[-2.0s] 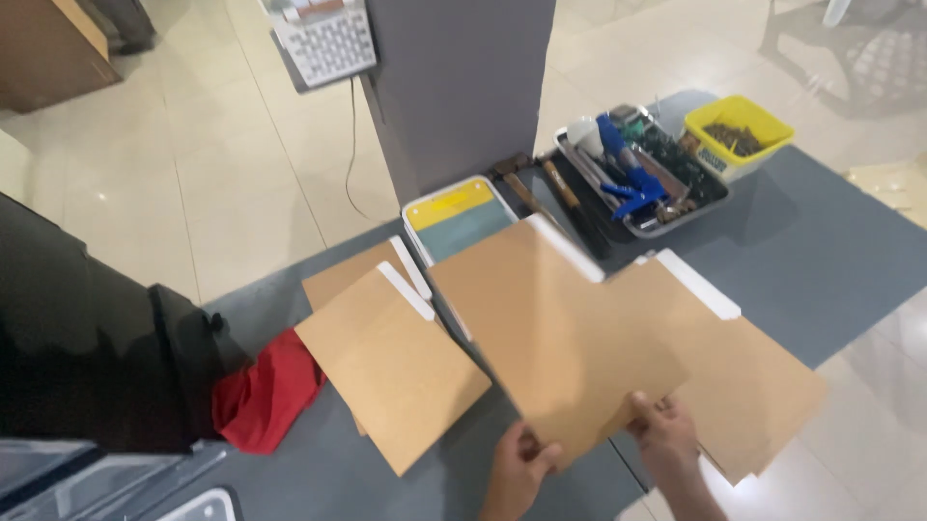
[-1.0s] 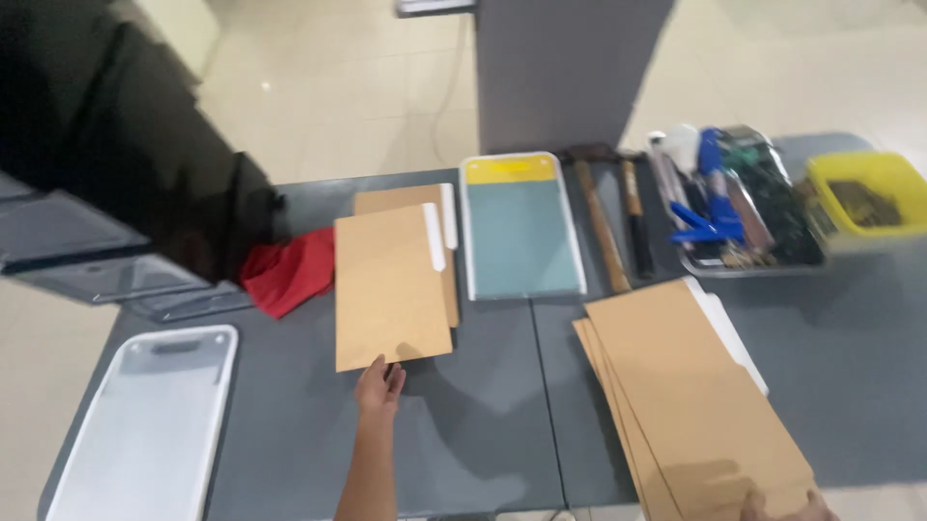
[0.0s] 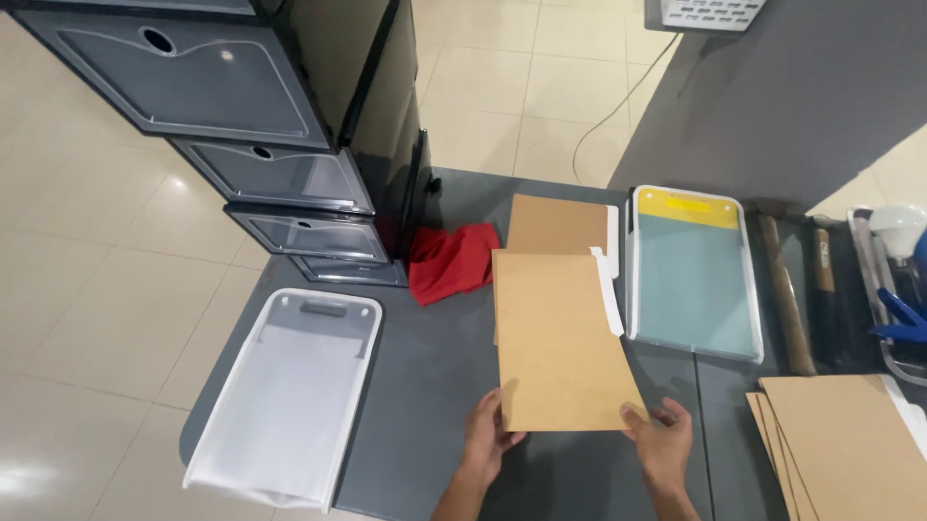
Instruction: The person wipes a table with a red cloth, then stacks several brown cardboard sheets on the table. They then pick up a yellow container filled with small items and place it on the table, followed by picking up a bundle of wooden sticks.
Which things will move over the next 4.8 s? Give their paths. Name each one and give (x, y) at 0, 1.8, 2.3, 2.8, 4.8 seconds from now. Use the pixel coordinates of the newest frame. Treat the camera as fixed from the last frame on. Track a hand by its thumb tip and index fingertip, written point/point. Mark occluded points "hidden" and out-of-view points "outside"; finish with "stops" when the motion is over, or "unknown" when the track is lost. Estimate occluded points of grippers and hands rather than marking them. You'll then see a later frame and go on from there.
brown cardboard folders with white tabs: (562, 342) outside (855, 484) stops
darker brown cardboard folder with white tab: (562, 227) (562, 227) (562, 227) (561, 279) (549, 276)
left hand: (497, 394)/(505, 391) outside (558, 367)/(528, 342) (520, 343)/(492, 334) (508, 350)/(481, 336)
right hand: (628, 406)/(665, 402) outside outside (792, 491)/(798, 493) unknown

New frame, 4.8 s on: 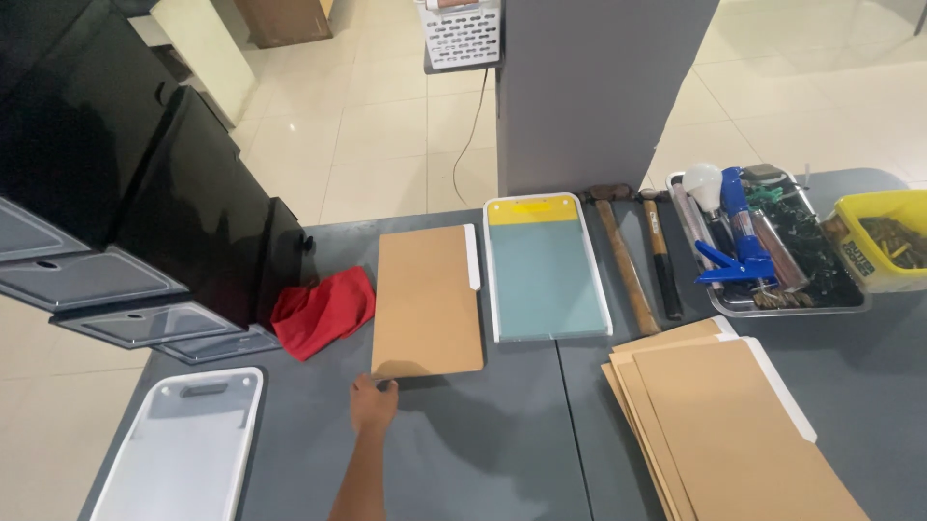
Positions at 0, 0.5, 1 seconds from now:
darker brown cardboard folder with white tab: (427, 301) (426, 303) (426, 325)
left hand: (395, 383)/(369, 375) (392, 379)/(378, 380) (414, 407)/(410, 394)

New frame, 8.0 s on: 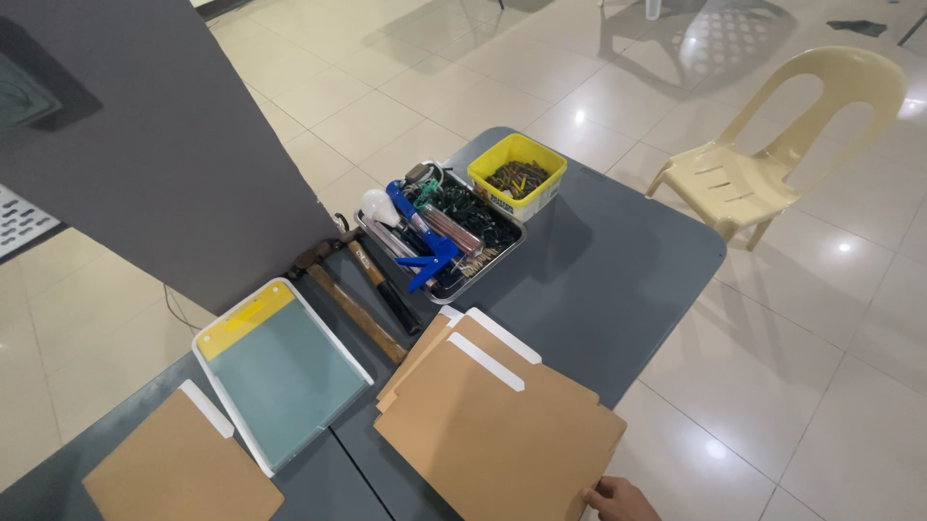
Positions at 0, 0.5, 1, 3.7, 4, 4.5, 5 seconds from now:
bunch of brown cardboard folders: hidden hidden (321, 489) outside stops
yellow container of small items: (517, 177) (517, 177) (517, 177) (544, 163) (535, 192) (547, 198) (537, 177)
right hand: (585, 489)/(587, 489) (588, 490)/(589, 490) (593, 491)/(593, 501) (577, 189)/(562, 171) (571, 211)/(555, 210) (589, 210)/(574, 212) (571, 188)/(560, 186)

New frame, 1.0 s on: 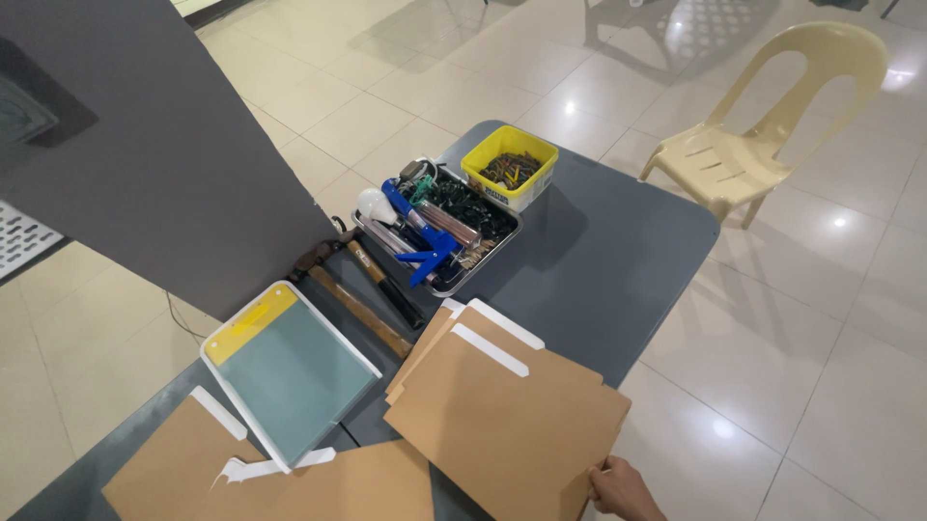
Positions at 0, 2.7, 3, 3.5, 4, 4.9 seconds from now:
darker brown cardboard folder with white tab: (507, 427) hidden (478, 436) stops
bunch of brown cardboard folders: (326, 489) outside stops
yellow container of small items: (510, 168) (524, 153) (518, 183) (529, 189) (519, 169) (510, 168)
bundle of dark green string lights: (478, 213) (478, 213) (478, 213) (478, 213) (478, 213) (447, 217)
right hand: (593, 469)/(594, 479) (558, 176)/(543, 160) (554, 199)/(539, 199) (571, 197)/(557, 199) (553, 176)/(542, 175) (450, 250)/(445, 205)

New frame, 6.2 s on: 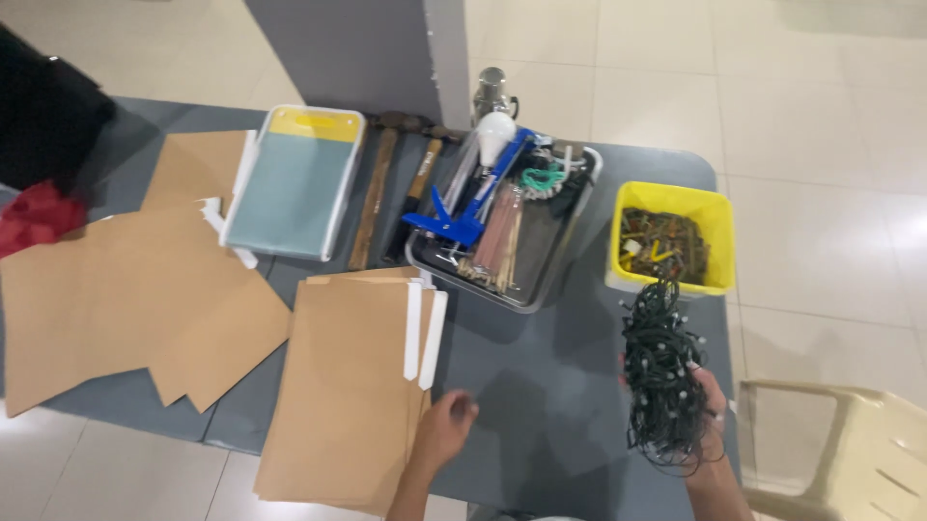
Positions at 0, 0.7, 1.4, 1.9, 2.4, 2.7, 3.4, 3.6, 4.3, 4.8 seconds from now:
bundle of dark green string lights: (663, 369) (681, 404) (663, 374) (663, 389) (660, 389) (678, 379) (690, 367) stops
clear plastic tube of brown sticks: (497, 232) (497, 232) (515, 220) (526, 238) (583, 324) (621, 323) (635, 315) stops
bundle of wooden sticks: (503, 263) (503, 263) (503, 263) (503, 263) (503, 263) (503, 263) (503, 263) (525, 229) stops
left hand: (475, 409)/(468, 397) (570, 353)/(554, 322) (538, 255)/(506, 235) (533, 275)/(510, 251) (600, 331)/(583, 304) (617, 351)/(604, 310) (481, 395)/(477, 375) (466, 403)/(462, 387) (458, 347)/(456, 334) (457, 347)/(454, 334)
right hand: (688, 363)/(649, 339) (666, 412)/(707, 377) (645, 400)/(697, 367) (649, 398)/(694, 369) (640, 398)/(696, 352) (663, 379)/(712, 348) (501, 270)/(554, 228) (497, 278)/(546, 225) (508, 253)/(549, 215) (512, 252)/(549, 226)

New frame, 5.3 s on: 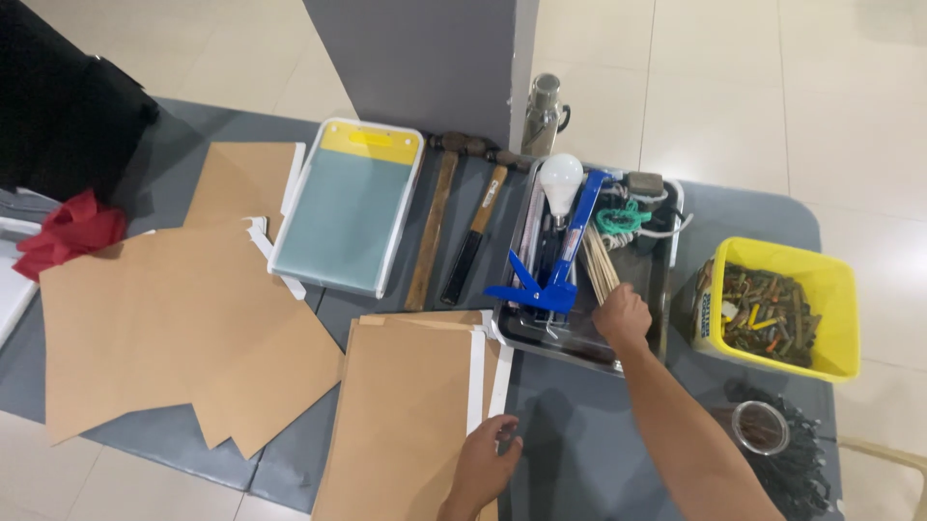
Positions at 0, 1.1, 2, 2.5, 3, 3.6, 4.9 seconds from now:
bundle of wooden sticks: (605, 282) outside (645, 500) (660, 520) outside (699, 512) outside
single wooden stick: hidden hidden hidden hidden outside outside (576, 460)
single wooden stick: hidden hidden hidden hidden (588, 469) (588, 469) (572, 459)
left hand: (520, 439)/(514, 420) outside/(654, 512) outside outside outside/(643, 452) outside (576, 444)/(545, 433)
right hand: (600, 312)/(622, 299) (587, 492)/(604, 456) (599, 496)/(614, 466) (595, 489)/(607, 461) (619, 509)/(622, 475) (665, 507)/(673, 489) outside

